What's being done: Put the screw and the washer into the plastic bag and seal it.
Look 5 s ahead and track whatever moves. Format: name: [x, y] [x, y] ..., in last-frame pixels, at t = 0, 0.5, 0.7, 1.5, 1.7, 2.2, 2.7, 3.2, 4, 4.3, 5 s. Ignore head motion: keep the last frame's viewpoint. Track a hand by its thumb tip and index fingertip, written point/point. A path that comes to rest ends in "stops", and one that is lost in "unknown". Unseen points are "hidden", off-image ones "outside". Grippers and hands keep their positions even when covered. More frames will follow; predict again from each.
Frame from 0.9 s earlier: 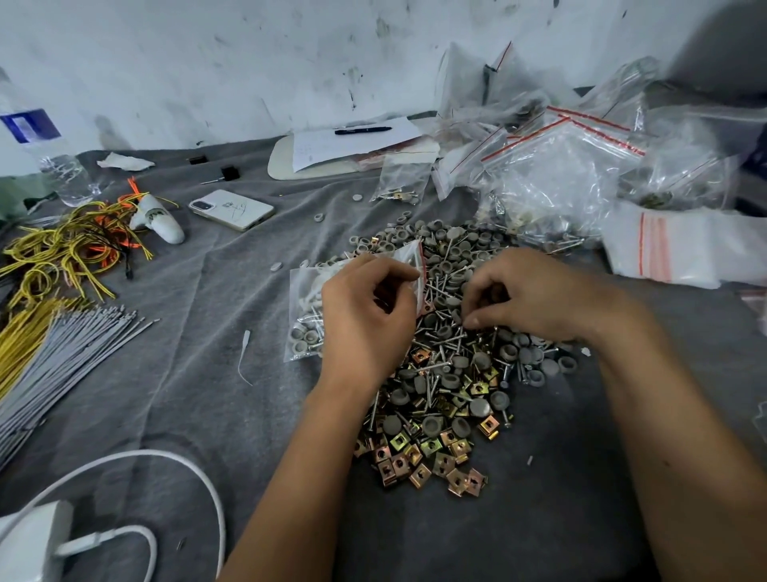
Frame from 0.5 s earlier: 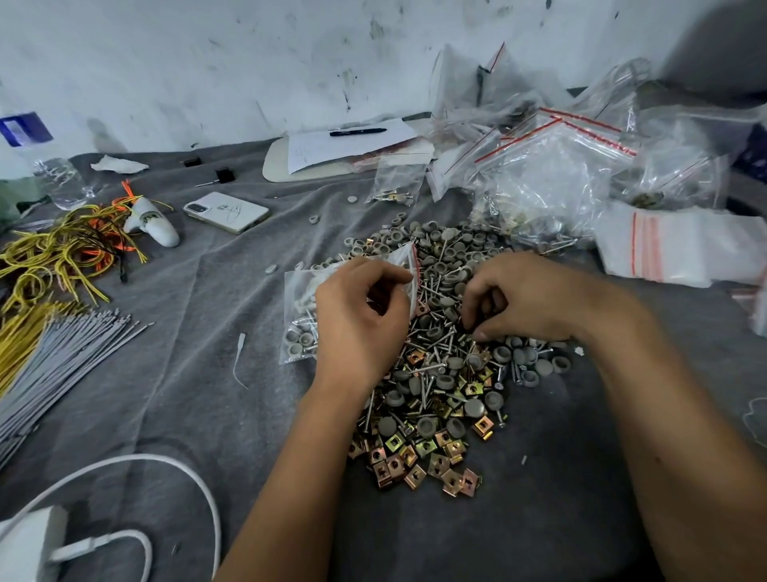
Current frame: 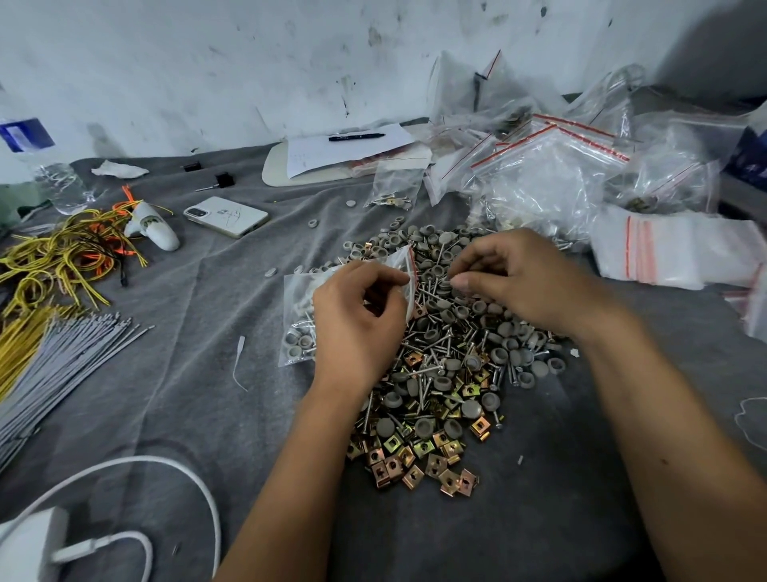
clear zip bag of hardware with red seal: [314, 302] [321, 303] [321, 301] [325, 299] [326, 299] [318, 302] [326, 280] [315, 297] [317, 294] [313, 298] [308, 298]
left hand: [392, 288]/[407, 281] [418, 296]/[414, 289] [418, 299]/[413, 292] [415, 300]/[421, 285] [416, 301]/[424, 284] [413, 297]/[416, 279] [376, 292]/[395, 278] [394, 292]/[407, 278] [404, 287]/[408, 274] [388, 294]/[402, 279] [375, 291]/[394, 279]
right hand: [452, 283]/[448, 278] [428, 288]/[421, 281] [429, 291]/[417, 282] [420, 292]/[424, 272] [421, 293]/[425, 275] [422, 289]/[424, 275] [429, 284]/[429, 272] [407, 291]/[410, 278] [414, 264]/[414, 270] [404, 306]/[392, 292] [427, 274]/[429, 260]

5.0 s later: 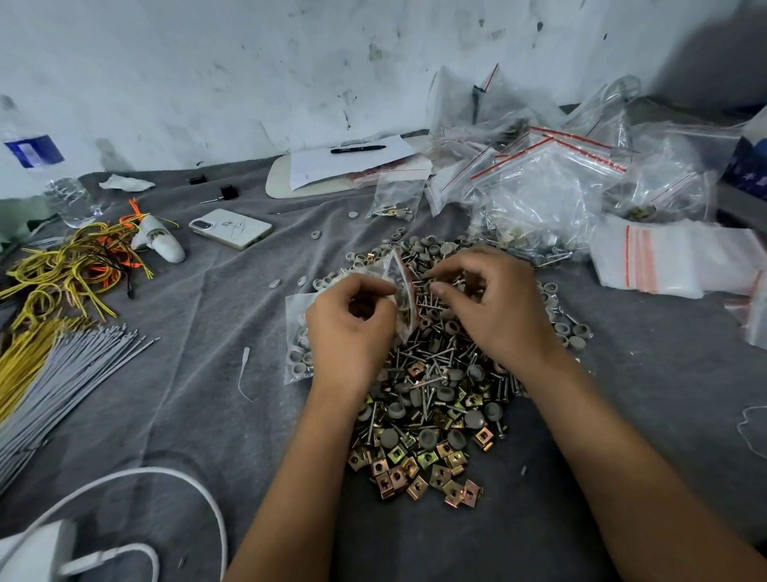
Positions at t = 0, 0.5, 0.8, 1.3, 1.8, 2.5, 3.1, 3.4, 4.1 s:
clear zip bag of hardware with red seal: [312, 310] [385, 271] [383, 278] [373, 268] [378, 288] [387, 305] [391, 310] stops
left hand: [378, 302]/[397, 290] [365, 218]/[366, 206] [357, 248]/[359, 225] [333, 227]/[319, 201] [317, 233]/[323, 222] [379, 246]/[376, 249] [391, 255]/[388, 255] [375, 269]/[367, 269] [349, 279]/[342, 273]
right hand: [429, 285]/[431, 271] [396, 226]/[408, 207] [395, 250]/[388, 243] [405, 185]/[399, 171] [428, 206]/[445, 176] [404, 244]/[406, 244] [401, 254]/[404, 255] [416, 254]/[421, 259] [410, 250]/[414, 250]

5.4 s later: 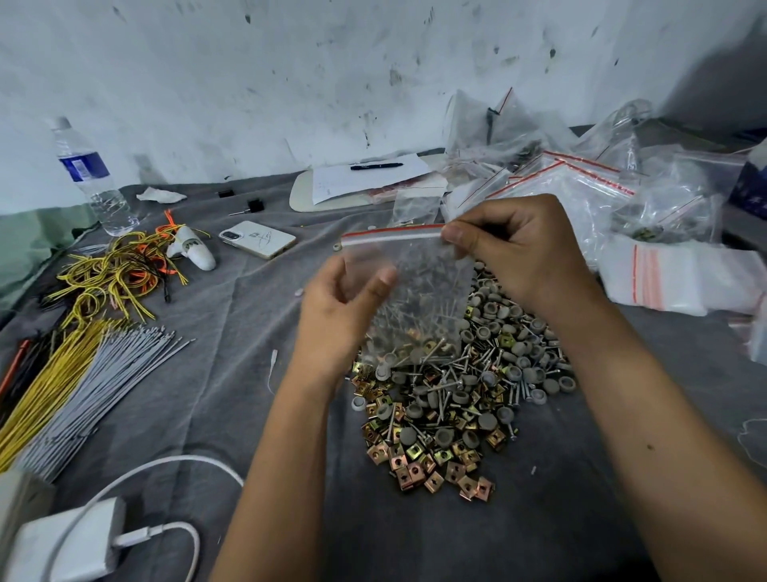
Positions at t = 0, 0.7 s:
clear zip bag of hardware with red seal: [407, 298] [540, 172]
left hand: [395, 276]/[390, 265] [524, 196]/[533, 217]
right hand: [442, 230]/[443, 228] [558, 209]/[565, 213]

